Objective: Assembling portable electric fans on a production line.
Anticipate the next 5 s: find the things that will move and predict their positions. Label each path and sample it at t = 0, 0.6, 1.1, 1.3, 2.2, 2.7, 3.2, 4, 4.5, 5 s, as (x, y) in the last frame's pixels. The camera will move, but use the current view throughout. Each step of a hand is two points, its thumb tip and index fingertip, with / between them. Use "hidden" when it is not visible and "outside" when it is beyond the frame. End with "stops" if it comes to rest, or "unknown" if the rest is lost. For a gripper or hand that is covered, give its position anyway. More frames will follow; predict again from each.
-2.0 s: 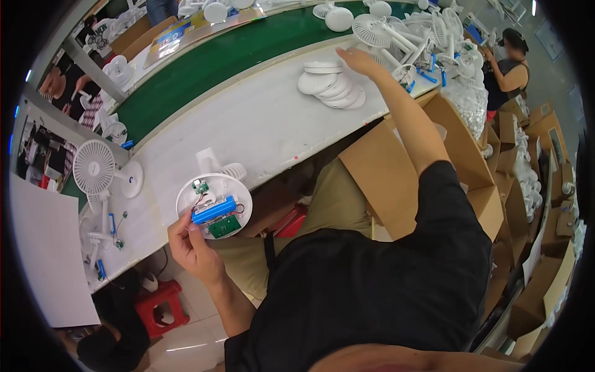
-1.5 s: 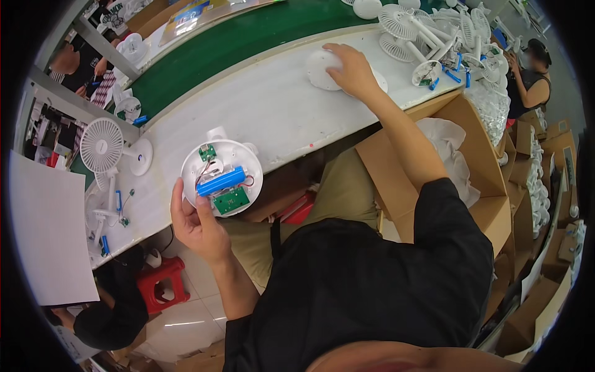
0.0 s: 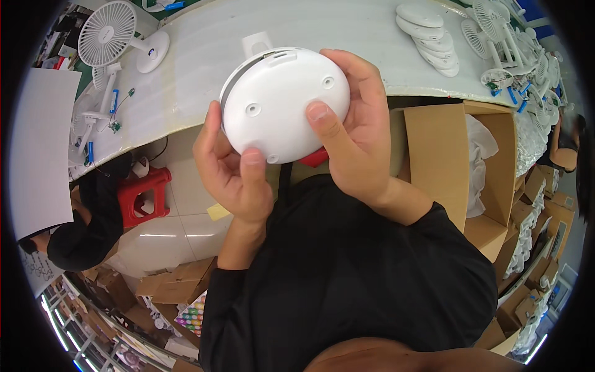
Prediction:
white portable fan: (274, 79) (301, 139) (299, 143) (309, 140) (336, 138) (342, 106) (340, 127) (382, 164) (317, 8) outside
round white base cover: (286, 107) (348, 238) (336, 221) (345, 209) (281, 251) (262, 220) (250, 227) (288, 219) (292, 63) outside
left hand: (239, 146)/(212, 106) (239, 263)/(195, 165) (249, 267)/(220, 175) (251, 239)/(241, 173) (151, 161)/(238, 126) (144, 155)/(234, 142) (136, 139)/(224, 143) (165, 150)/(279, 130) (237, 52)/(252, 46) (271, 68)/(274, 62)
right hand: (309, 111)/(321, 57) (346, 221)/(380, 104) (335, 231)/(336, 117) (332, 223)/(323, 138) (293, 202)/(244, 121) (272, 206)/(234, 104) (271, 228)/(232, 104) (306, 247)/(280, 97) (304, 87)/(294, 48) outside

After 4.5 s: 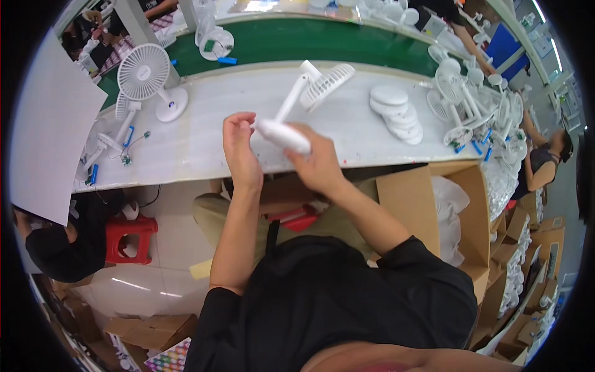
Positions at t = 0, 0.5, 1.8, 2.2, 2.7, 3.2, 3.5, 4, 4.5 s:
white portable fan: (299, 102) (362, 31) (362, 31) (362, 31) (362, 31) (362, 31) (362, 31) (362, 31) hidden
round white base cover: (282, 139) (356, 32) (356, 32) (356, 32) (356, 32) (356, 32) (356, 32) (356, 32) hidden
white portable fan: (214, 40) (214, 40) (293, 96) (306, 127) (303, 136) (309, 132) (304, 105) (324, 108) (318, 102)
blue cylindrical battery: (227, 60) (227, 60) (321, 150) (324, 171) (327, 177) (341, 166) (342, 131) (387, 87) (316, 101)
left hand: (239, 124)/(251, 121) (262, 141)/(266, 136) (284, 120)/(261, 93) (292, 134)/(285, 115) (289, 137)/(278, 123) (282, 134)/(285, 126) (279, 121)/(278, 108) (299, 128)/(297, 115) (293, 121)/(292, 101)
right hand: (288, 158)/(283, 126) (322, 66)/(330, 50) (298, 100)/(290, 82) (310, 115)/(305, 104) (299, 124)/(288, 115) (306, 107)/(298, 95) (372, 123)/(366, 121) (376, 105)/(381, 95) (343, 101)/(339, 87)

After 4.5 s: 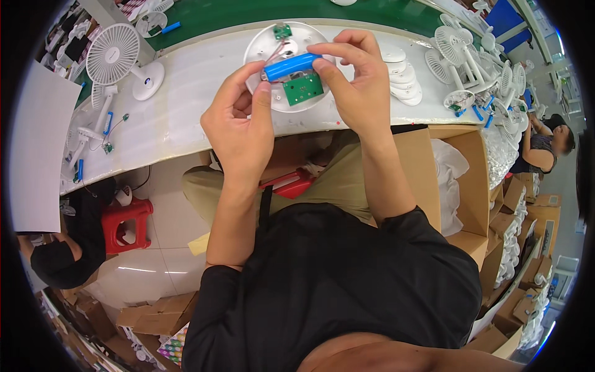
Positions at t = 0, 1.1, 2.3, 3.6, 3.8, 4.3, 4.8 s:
white portable fan: (289, 68) (262, 77) (281, 90) (276, 94) (272, 106) (292, 160) (300, 170)
blue cylindrical battery: (292, 66) (262, 80) hidden hidden hidden hidden hidden
round white base cover: (390, 53) (373, 51) (297, 103) (278, 121) (248, 135) (256, 197) (255, 218)
left hand: (267, 89)/(264, 69) (228, 98)/(224, 75) (253, 127)/(239, 98) (230, 123)/(245, 113) (187, 107)/(220, 108) (203, 163)/(246, 168) (202, 184)/(248, 189)
right hand: (321, 64)/(315, 50) (386, 47)/(395, 38) (309, 99)/(315, 64) (275, 143)/(273, 102) (275, 164)/(266, 124) (275, 207)/(244, 141) (268, 222)/(239, 160)

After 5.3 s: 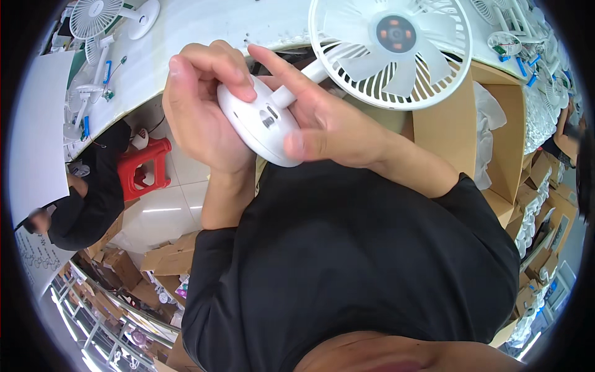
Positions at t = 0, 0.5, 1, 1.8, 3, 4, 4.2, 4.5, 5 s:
white portable fan: (321, 73) (320, 71) (309, 61) (297, 79) (257, 36) hidden hidden hidden hidden
round white base cover: (246, 130) (241, 132) (237, 124) (232, 125) (204, 114) hidden hidden hidden hidden
left hand: (175, 69)/(239, 84) (177, 66)/(237, 68) (203, 51)/(230, 54) (215, 73)/(234, 89) (172, 78)/(201, 60) outside outside outside outside
right hand: (273, 147)/(253, 61) (269, 150)/(250, 50) (275, 152)/(247, 57) (247, 148)/(244, 82) (259, 146)/(214, 65) outside outside outside outside

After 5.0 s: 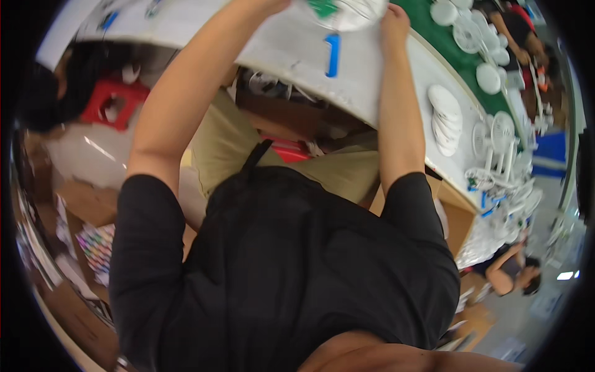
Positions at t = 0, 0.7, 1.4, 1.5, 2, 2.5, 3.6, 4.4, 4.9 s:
white portable fan: (346, 9) (346, 55) (340, 62) (350, 69) (342, 77) (344, 55) (351, 88) (326, 91) (323, 91)
blue cylindrical battery: (332, 56) (331, 118) (334, 118) (342, 123) (334, 130) hidden (332, 146) (314, 142) (315, 143)
left hand: outside (373, 340)/(380, 347) (351, 330)/(341, 340) (385, 345)/(378, 349) (415, 330)/(404, 324) (478, 171)/(452, 215) (341, 123)/(351, 86) (307, 76)/(308, 66) (301, 89)/(309, 76)
right hand: (384, 10)/(380, 6) (372, 72)/(372, 51) (356, 80)/(360, 56) (367, 86)/(368, 63) (369, 92)/(365, 73) (387, 92)/(380, 72) (386, 106)/(367, 74) (327, 88)/(330, 73) (327, 80)/(325, 70)

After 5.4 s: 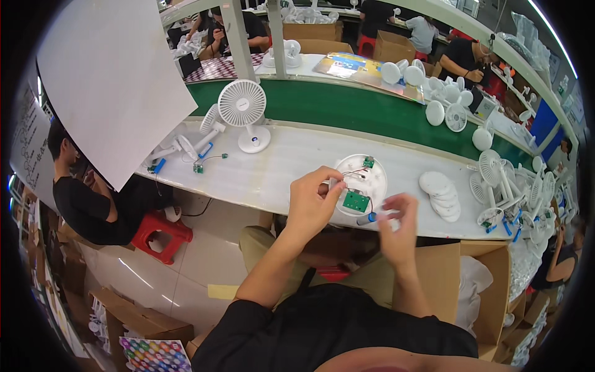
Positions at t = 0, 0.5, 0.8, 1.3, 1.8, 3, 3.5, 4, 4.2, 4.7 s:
white portable fan: (359, 185) (339, 187) (333, 175) (317, 166) (270, 164) (298, 189) (306, 198) (300, 215) (301, 226) (293, 239)
blue cylindrical battery: (367, 219) (342, 233) (339, 178) (320, 167) (268, 164) (283, 203) hidden hidden hidden hidden
round white base cover: (434, 183) (434, 183) (434, 183) (434, 183) (410, 175) (336, 201) (322, 211) (314, 240) (309, 258) (300, 276)
left hand: (340, 187)/(341, 181) (318, 191)/(318, 184) (309, 184)/(310, 174) (295, 174)/(289, 166) (238, 165)/(243, 161) (274, 209)/(267, 179) (263, 243)/(245, 202) (268, 272)/(244, 220) (268, 289)/(250, 236) (265, 305)/(247, 257)
right hand: (381, 214)/(393, 196) (357, 234)/(350, 217) (355, 193)/(356, 175) (338, 176)/(342, 163) (419, 166)/(430, 165) (354, 213)/(367, 177) (327, 227)/(339, 182) (317, 261)/(330, 207) (310, 279)/(321, 221) (289, 297)/(297, 249)

